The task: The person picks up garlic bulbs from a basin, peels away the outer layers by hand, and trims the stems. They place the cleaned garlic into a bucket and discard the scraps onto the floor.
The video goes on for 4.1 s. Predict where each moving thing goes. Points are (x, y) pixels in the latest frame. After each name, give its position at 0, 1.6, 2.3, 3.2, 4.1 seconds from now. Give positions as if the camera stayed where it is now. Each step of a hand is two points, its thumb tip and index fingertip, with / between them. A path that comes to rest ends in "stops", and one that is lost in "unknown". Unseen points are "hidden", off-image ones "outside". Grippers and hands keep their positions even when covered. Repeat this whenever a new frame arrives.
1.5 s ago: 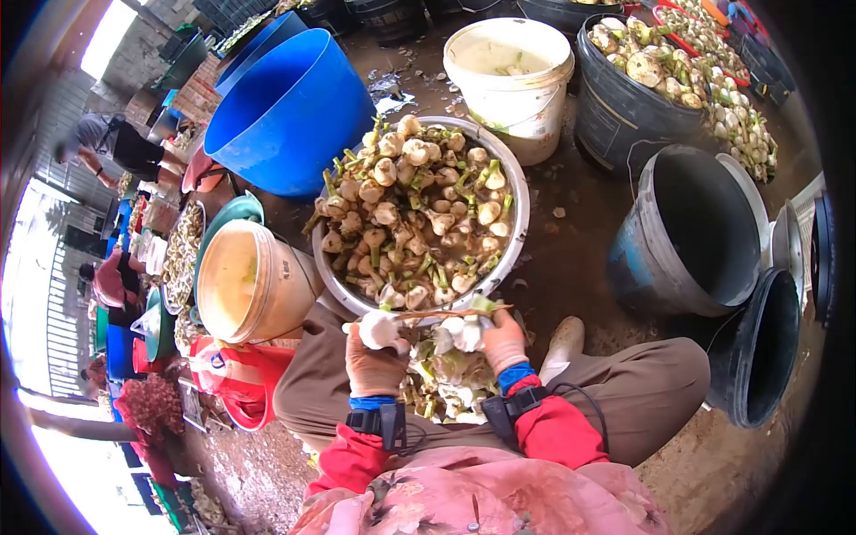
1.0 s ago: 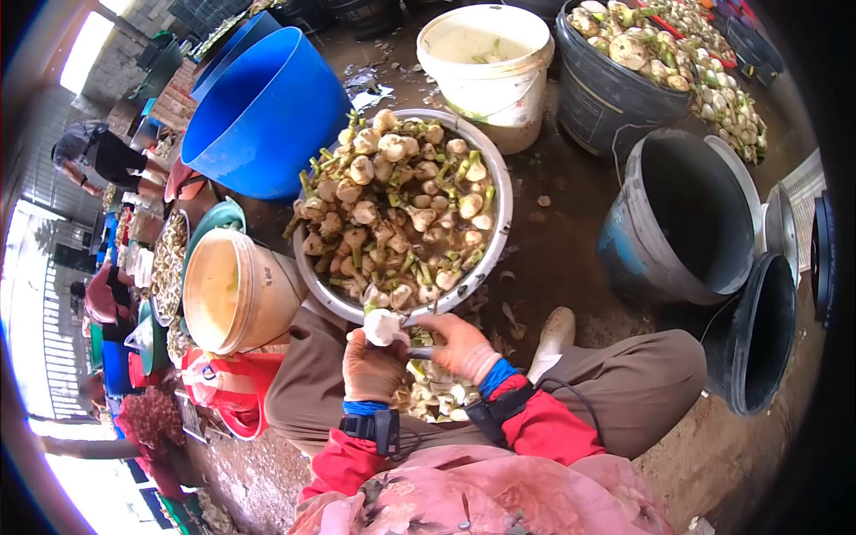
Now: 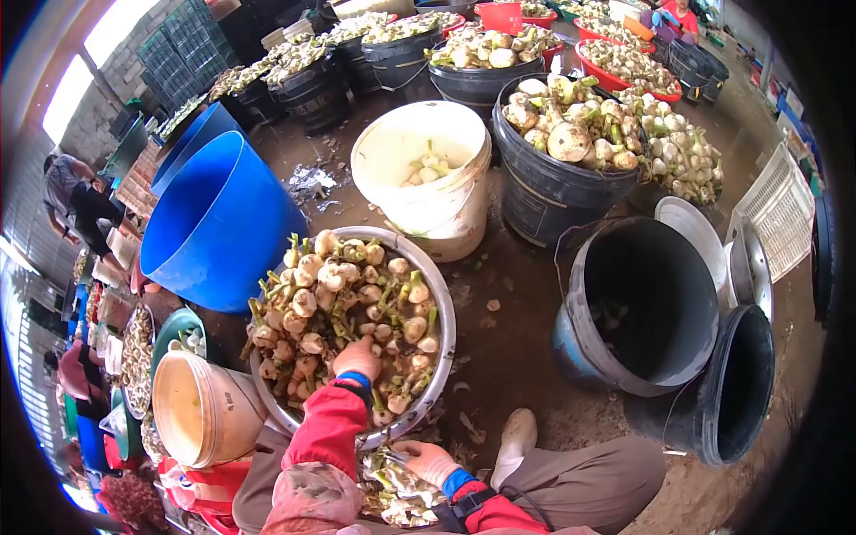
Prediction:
small paring knife: (397, 456) (399, 449) (400, 459) (389, 472) hidden
garlic bulb with green stem: hidden (377, 464) (375, 459) (368, 485) (343, 247)
left hand: (381, 359)/(370, 345) (359, 468)/(373, 458) (375, 479)/(367, 456) (369, 496)/(362, 457) (293, 272)/(332, 260)
right hand: (400, 459)/(395, 450) (394, 452)/(389, 445) (395, 461)/(384, 444) (388, 471)/(374, 454) (404, 483)/(388, 476)

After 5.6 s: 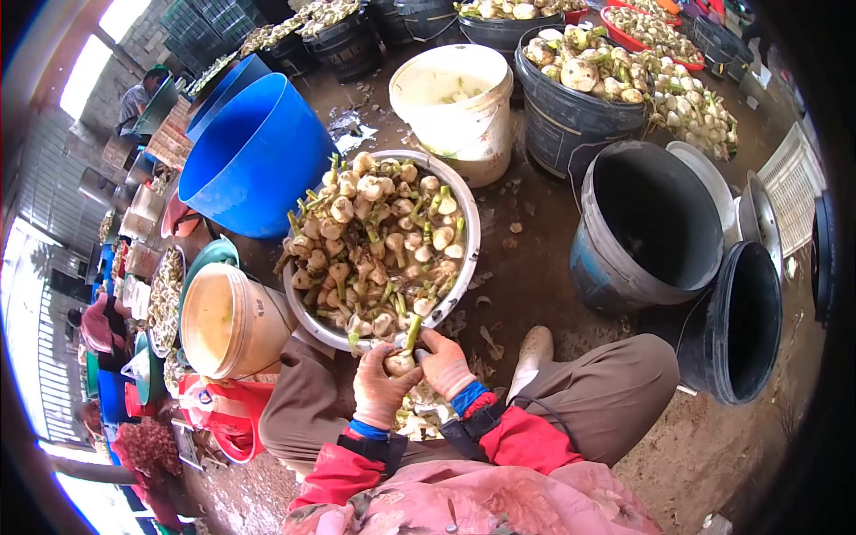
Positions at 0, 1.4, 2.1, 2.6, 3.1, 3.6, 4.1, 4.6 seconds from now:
small paring knife: (420, 354) (408, 364) (408, 362) (466, 314) (417, 374) (419, 358) (416, 344) (416, 359)
garlic bulb with green stem: (400, 361) (381, 362) (391, 376) (344, 357) (395, 193) hidden hidden hidden
garlic bulb with long green stem: hidden hidden hidden hidden hidden hidden (400, 351) (398, 368)
left hand: (415, 366)/(391, 348) (385, 362)/(375, 344) (384, 380)/(387, 347) (329, 357)/(342, 349) (361, 205)/(381, 205) (392, 212)/(383, 198) (385, 352)/(400, 332) (404, 373)/(392, 346)
right hand: (418, 352)/(411, 334) (405, 359)/(399, 343) (408, 362)/(399, 348) (461, 314)/(455, 298) (422, 379)/(411, 370) (417, 357)/(413, 352) (417, 346)/(414, 329) (416, 362)/(404, 343)

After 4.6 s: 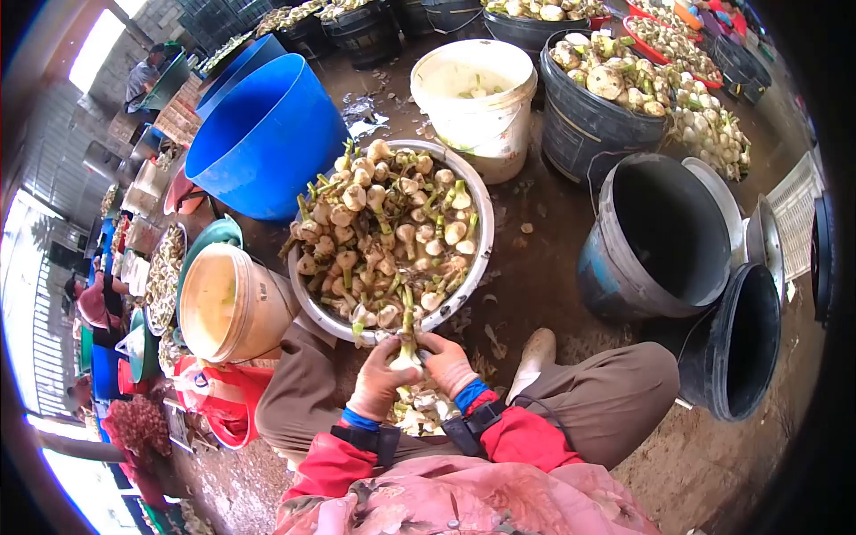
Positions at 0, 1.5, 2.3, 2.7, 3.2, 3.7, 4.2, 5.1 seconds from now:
small paring knife: (423, 354) (423, 351) (412, 360) (431, 343) (405, 360) (426, 354) (408, 370) (426, 364)
garlic bulb with long green stem: (405, 362) (398, 355) (394, 379) (391, 359) (381, 366) (397, 367) (388, 371) (214, 311)
left hand: (411, 368)/(400, 340) (393, 364)/(393, 336) (383, 385)/(395, 344) (367, 353)/(380, 346) (372, 365)/(372, 349) (389, 374)/(383, 352) (400, 392)/(398, 384) (220, 331)/(230, 302)
right hand: (422, 357)/(411, 337) (421, 348)/(412, 337) (413, 359)/(403, 339) (429, 338)/(424, 321) (405, 361)/(399, 334) (423, 358)/(415, 332) (409, 369)/(401, 339) (429, 372)/(420, 355)

